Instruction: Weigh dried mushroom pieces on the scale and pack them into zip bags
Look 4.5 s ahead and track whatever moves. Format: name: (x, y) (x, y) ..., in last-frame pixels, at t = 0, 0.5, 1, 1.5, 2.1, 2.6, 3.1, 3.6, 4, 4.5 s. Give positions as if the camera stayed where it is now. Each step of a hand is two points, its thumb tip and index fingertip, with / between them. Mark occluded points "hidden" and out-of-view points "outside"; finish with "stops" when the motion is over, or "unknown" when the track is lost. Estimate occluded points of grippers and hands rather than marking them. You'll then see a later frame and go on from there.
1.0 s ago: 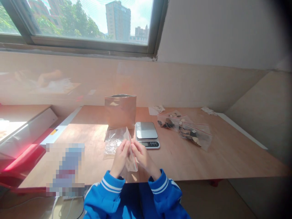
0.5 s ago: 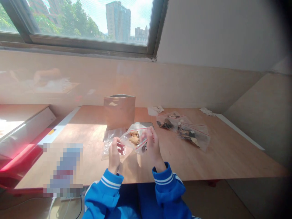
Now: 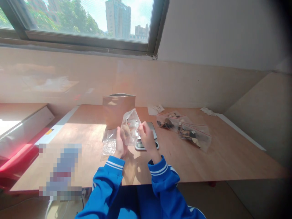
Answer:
clear zip bag: (130, 127) (128, 130) (125, 132) (126, 135) (124, 134) (126, 133) stops
small bunch of dried mushroom pieces: hidden hidden hidden (127, 134) (124, 136) (129, 119) (118, 92) (124, 88) (116, 97) hidden
right hand: (139, 125)/(140, 131) (131, 127)/(128, 128) (121, 136)/(123, 133) (125, 142)/(121, 136) (126, 141)/(123, 140) (130, 121)/(128, 121) (119, 93)/(117, 94) (123, 91)/(122, 91) (117, 98)/(116, 99) (116, 102)/(116, 103)

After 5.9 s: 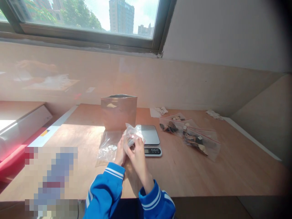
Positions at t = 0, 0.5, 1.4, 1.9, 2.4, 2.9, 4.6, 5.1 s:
clear zip bag: (132, 136) (133, 135) (131, 131) (130, 132) (128, 131) (123, 131) hidden (122, 135)
handful of dried mushroom pieces: (132, 142) (135, 142) (136, 135) (133, 133) (133, 132) (139, 122) (119, 101) hidden
left hand: (126, 136)/(131, 135) (123, 135)/(129, 133) (126, 137)/(125, 140) (127, 139)/(124, 142) (125, 137)/(123, 138) (120, 137)/(121, 135) unknown
right hand: (127, 146)/(128, 136) (131, 141)/(132, 134) (128, 134)/(129, 131) (129, 134)/(129, 132) (128, 134)/(128, 134) (136, 119)/(136, 118) (119, 102)/(116, 94) (112, 102)/(117, 93)

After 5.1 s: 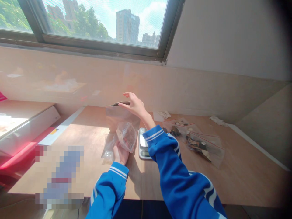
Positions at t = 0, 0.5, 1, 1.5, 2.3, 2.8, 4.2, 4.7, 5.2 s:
clear zip bag: (127, 136) (127, 136) (138, 138) (144, 150) (118, 143) (117, 148) stops
clear zip bag with red seal: (175, 130) (175, 130) (175, 130) (175, 130) (175, 130) (175, 130) (180, 133) (186, 153) (157, 160)
left hand: (122, 139)/(123, 139) (122, 140)/(123, 138) (128, 141)/(127, 142) (137, 134)/(138, 136) (111, 128)/(108, 127) (110, 143)/(111, 137) (123, 149)/(125, 144) (119, 149)/(121, 141) (154, 155)/(153, 160)
right hand: (120, 104)/(124, 96) (132, 103)/(130, 100) (148, 120)/(143, 125) (148, 129)/(144, 134) (129, 151)/(130, 150) (144, 146)/(144, 143) (184, 138)/(183, 135) (191, 158)/(184, 157) (165, 150)/(165, 149)

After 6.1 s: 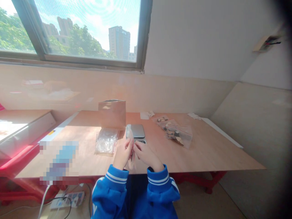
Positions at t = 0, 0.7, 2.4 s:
clear zip bag with red seal: (131, 149) (139, 147) (131, 141)
left hand: (134, 140)/(132, 150) (128, 140)/(125, 149) (122, 136)/(127, 141)
right hand: (132, 144)/(132, 153) (149, 140)/(153, 148) (144, 142)/(138, 138)

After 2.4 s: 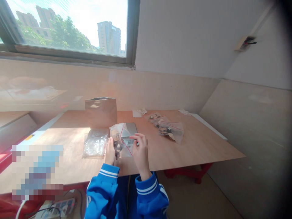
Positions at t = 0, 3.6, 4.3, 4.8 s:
clear zip bag with red seal: (121, 142) (113, 147) stops
left hand: (112, 137)/(118, 142) (103, 144)/(109, 146) stops
right hand: (136, 142)/(129, 139) (106, 95)/(104, 90) (106, 97)/(106, 93) (104, 99)/(102, 97)

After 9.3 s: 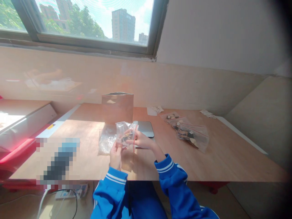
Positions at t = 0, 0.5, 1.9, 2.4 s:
clear zip bag with red seal: (126, 136) (119, 136) hidden (121, 135)
handful of dried mushroom pieces: (130, 135) (138, 112) (121, 96) hidden
left hand: (122, 141)/(121, 135) (116, 144)/(118, 139) unknown
right hand: (127, 142)/(125, 136) (135, 113)/(137, 109) (117, 96)/(117, 95) (118, 98)/(118, 102)

